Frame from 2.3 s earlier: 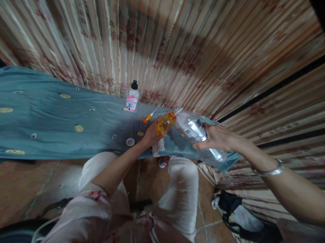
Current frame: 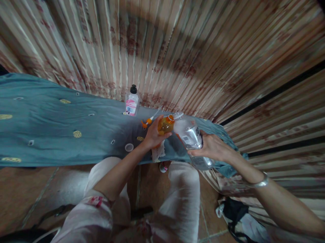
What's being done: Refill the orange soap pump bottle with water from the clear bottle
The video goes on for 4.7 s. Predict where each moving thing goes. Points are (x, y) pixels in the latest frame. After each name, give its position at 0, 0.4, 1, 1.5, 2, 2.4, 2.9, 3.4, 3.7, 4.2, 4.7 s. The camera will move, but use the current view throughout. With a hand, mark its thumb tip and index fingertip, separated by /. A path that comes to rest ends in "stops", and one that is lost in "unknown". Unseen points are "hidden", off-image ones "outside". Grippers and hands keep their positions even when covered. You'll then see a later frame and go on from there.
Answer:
large clear plastic water bottle: (192, 140) (196, 140) (200, 140) (202, 140) stops
right hand: (188, 150)/(195, 139) (190, 150)/(198, 142) (195, 151)/(202, 140) (197, 151)/(205, 141) stops

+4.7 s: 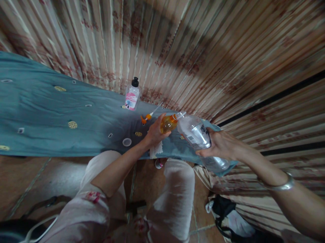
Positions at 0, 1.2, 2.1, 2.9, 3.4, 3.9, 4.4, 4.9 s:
large clear plastic water bottle: (202, 140) (201, 140) (202, 140) (202, 140) (201, 141) (198, 140) (193, 139) (191, 140)
right hand: (196, 151)/(203, 139) (195, 151)/(202, 139) (195, 152)/(202, 140) (195, 151)/(203, 141) (195, 151)/(203, 140) (192, 151)/(201, 142) (189, 151)/(196, 140) (187, 150)/(192, 138)

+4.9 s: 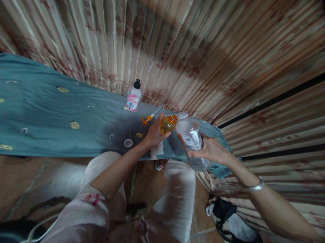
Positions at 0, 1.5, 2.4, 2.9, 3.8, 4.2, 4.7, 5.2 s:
large clear plastic water bottle: (192, 141) (191, 143) (197, 142) (199, 142) (202, 143) stops
right hand: (188, 151)/(193, 140) (187, 154)/(191, 143) (192, 153)/(197, 137) (196, 152)/(199, 141) unknown

